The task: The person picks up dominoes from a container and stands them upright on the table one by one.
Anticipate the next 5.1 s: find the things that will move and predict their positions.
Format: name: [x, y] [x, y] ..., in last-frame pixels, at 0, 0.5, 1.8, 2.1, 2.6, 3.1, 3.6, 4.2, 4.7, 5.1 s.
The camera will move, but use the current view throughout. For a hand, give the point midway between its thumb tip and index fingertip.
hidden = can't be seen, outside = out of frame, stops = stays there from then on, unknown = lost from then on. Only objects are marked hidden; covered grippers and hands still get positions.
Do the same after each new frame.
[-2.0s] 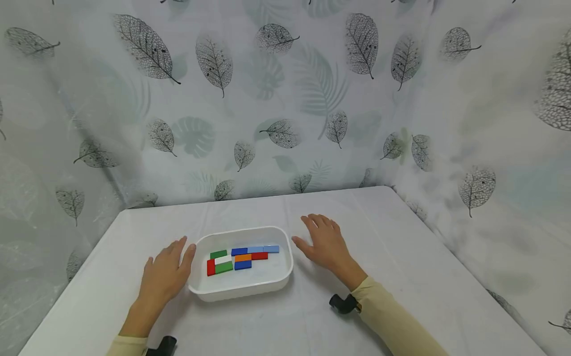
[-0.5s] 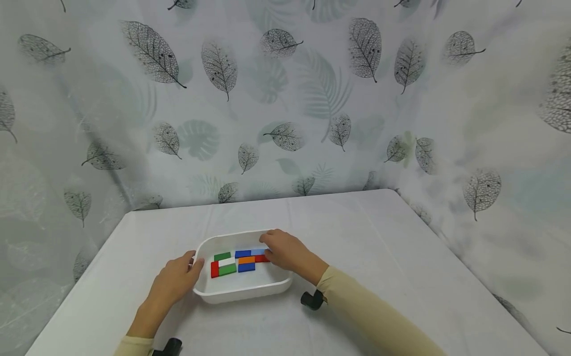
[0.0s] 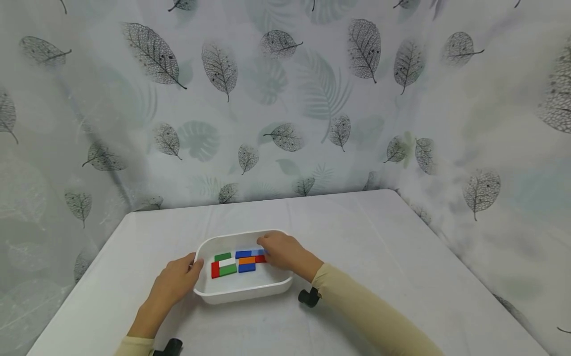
light blue domino: hidden hidden hidden hidden [266, 251] [266, 248] [264, 245] [273, 235] [281, 230] [288, 229]
right hand: [264, 252] [269, 256] [270, 258] [268, 257] [266, 256] [264, 253] [264, 247] [273, 236] [281, 233] [289, 231]

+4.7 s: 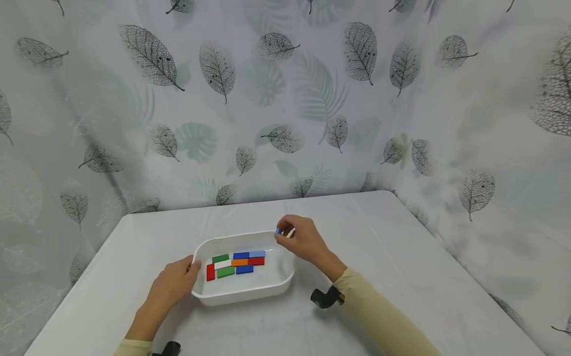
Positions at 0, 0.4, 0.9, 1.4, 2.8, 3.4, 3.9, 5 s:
light blue domino: [278, 231] [286, 230] [296, 231] [302, 235] [304, 242] stops
right hand: [279, 234] [287, 232] [298, 232] [304, 233] [306, 238] [307, 236] [301, 230] [259, 240]

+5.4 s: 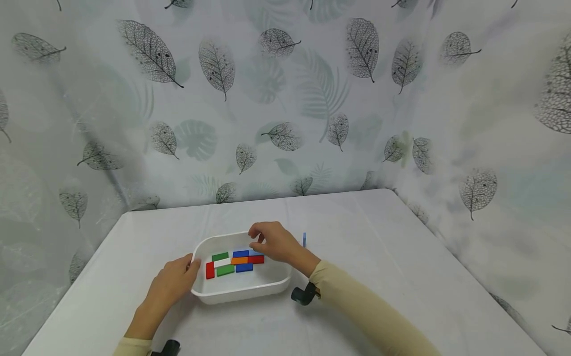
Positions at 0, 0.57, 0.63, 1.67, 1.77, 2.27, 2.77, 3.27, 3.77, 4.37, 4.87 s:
light blue domino: [255, 253] [255, 253] [255, 253] [255, 253] [255, 253] [253, 253] [253, 248] [253, 244] [257, 239] [267, 235] [279, 232]
right hand: [252, 242] [250, 246] [250, 247] [258, 257] [259, 257] [255, 257] [251, 251] [251, 246] [255, 241] [266, 234] [279, 230]

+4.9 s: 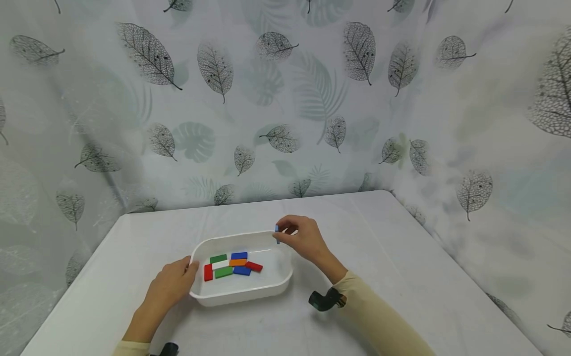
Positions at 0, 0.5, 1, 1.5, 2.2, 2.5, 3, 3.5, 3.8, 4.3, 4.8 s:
light blue domino: [277, 233] [289, 233] [300, 229] [307, 229] [311, 233] [312, 237] stops
right hand: [277, 232] [289, 231] [300, 227] [307, 226] [313, 231] [313, 234] [312, 238] [313, 238] [314, 234] [300, 228] [265, 244]

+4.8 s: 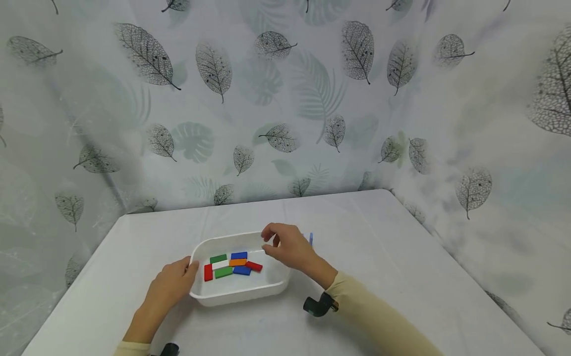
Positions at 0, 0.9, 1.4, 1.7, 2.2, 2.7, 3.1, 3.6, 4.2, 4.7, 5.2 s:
dark blue domino: [242, 271] [242, 271] [237, 270] [240, 275] [239, 270] [241, 271] [241, 266] [243, 258] [259, 245] [280, 237] [303, 225]
right hand: [265, 243] [237, 266] [238, 271] [242, 277] [242, 276] [240, 276] [241, 272] [242, 262] [258, 249] [280, 239] [303, 226]

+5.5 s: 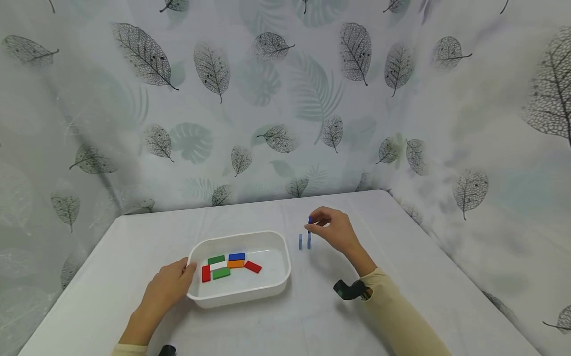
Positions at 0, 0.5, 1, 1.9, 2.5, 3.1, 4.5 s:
dark blue domino: [310, 223] [316, 227] [318, 231] [318, 240] stops
right hand: [310, 223] [316, 226] [318, 230] [317, 238] [317, 241] [318, 232] [246, 246]

